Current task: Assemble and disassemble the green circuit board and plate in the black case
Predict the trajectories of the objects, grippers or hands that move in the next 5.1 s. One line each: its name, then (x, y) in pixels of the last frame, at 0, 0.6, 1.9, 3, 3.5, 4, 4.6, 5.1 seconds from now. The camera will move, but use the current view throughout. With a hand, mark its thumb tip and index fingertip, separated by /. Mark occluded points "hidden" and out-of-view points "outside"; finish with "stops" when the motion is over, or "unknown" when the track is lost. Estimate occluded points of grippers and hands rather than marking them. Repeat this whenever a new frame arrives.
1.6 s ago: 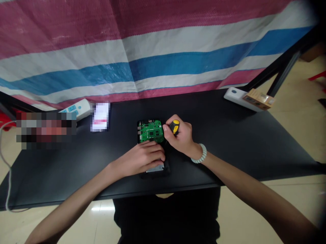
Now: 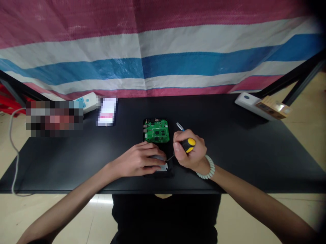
yellow and black screwdriver: (184, 147) (179, 147) (176, 159) (179, 164) (170, 152) (170, 148) (179, 159) (183, 156)
left hand: (160, 170)/(167, 166) (160, 168)/(165, 163) (163, 179)/(166, 174) (162, 177)/(165, 166) stops
right hand: (171, 142)/(176, 146) (165, 142)/(168, 119) (170, 160)/(165, 151) (170, 158)/(161, 146) (169, 152)/(152, 139) (173, 149)/(157, 140) (165, 163)/(161, 154) (175, 158)/(162, 148)

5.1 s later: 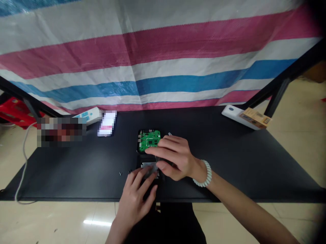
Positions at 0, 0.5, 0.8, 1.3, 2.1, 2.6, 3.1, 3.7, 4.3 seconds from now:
yellow and black screwdriver: (162, 160) (160, 161) (160, 161) (159, 155) (156, 167) (151, 170) (155, 168) (159, 164) (162, 168)
left hand: (151, 184)/(156, 172) (150, 182)/(157, 172) (151, 191)/(158, 182) (171, 239)/(166, 222) (145, 193)/(152, 181) (150, 189)/(155, 178) stops
right hand: (155, 162)/(146, 153) (158, 159)/(148, 154) (153, 157)/(147, 156) (152, 155)/(147, 148) (154, 163)/(137, 158) (160, 171)/(139, 160) (155, 168)/(143, 159) (155, 164)/(150, 160) (154, 167)/(151, 165)

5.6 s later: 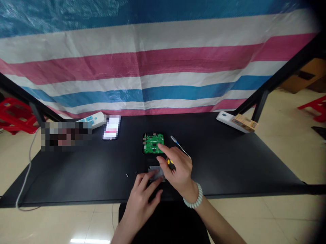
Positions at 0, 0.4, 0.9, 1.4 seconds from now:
yellow and black screwdriver: (170, 163) (167, 165) (175, 176) (169, 166)
right hand: (160, 156)/(158, 147) (169, 166)/(154, 152) (162, 168)/(164, 169) (170, 167)/(160, 161)

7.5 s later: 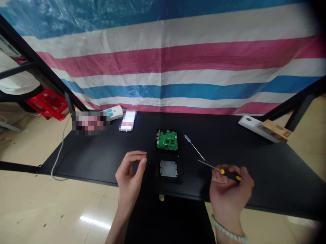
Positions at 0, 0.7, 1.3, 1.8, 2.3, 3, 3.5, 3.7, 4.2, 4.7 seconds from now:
yellow and black screwdriver: (224, 172) (228, 182) (218, 181) (219, 186) (219, 184) (211, 180) (216, 180) (214, 179) (219, 175) (211, 176)
small dark screw: hidden (148, 156) (166, 158) (176, 167) (176, 165) (172, 162) (177, 163) (176, 163) (178, 161) (182, 172)
left hand: (143, 158)/(145, 160) (145, 154)/(148, 160) (166, 156)/(166, 164) (177, 162)/(174, 168) (177, 161)/(172, 168) (173, 160)/(171, 165) (176, 160)/(175, 166) (175, 160)/(174, 165) (162, 154)/(168, 158) (164, 185)/(171, 181)
right hand: (241, 164)/(234, 172) (246, 175)/(240, 184) (232, 168)/(233, 180) (233, 175)/(235, 185) (233, 175)/(235, 185) (217, 173)/(222, 181) (227, 172)/(226, 178) (227, 171)/(225, 177) (241, 168)/(234, 175) (214, 163)/(219, 172)

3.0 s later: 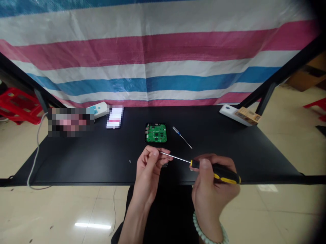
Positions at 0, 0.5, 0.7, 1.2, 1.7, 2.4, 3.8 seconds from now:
yellow and black screwdriver: (196, 164) (200, 163) (199, 162) (203, 159) (196, 161) (188, 163) (186, 163)
small dark screw: (160, 152) (165, 153) (164, 153) (166, 151) (171, 161) (168, 163) (166, 163)
left hand: (160, 150)/(159, 155) (163, 149)/(163, 156) (163, 150)/(163, 155) (150, 145)/(156, 150) (155, 175)/(161, 170) (159, 173)/(165, 165) (159, 173)/(165, 165)
right hand: (201, 157)/(205, 163) (209, 154)/(209, 161) (209, 154)/(208, 160) (221, 149)/(215, 157) (199, 149)/(204, 157) (187, 153)/(192, 160) (185, 152)/(191, 159)

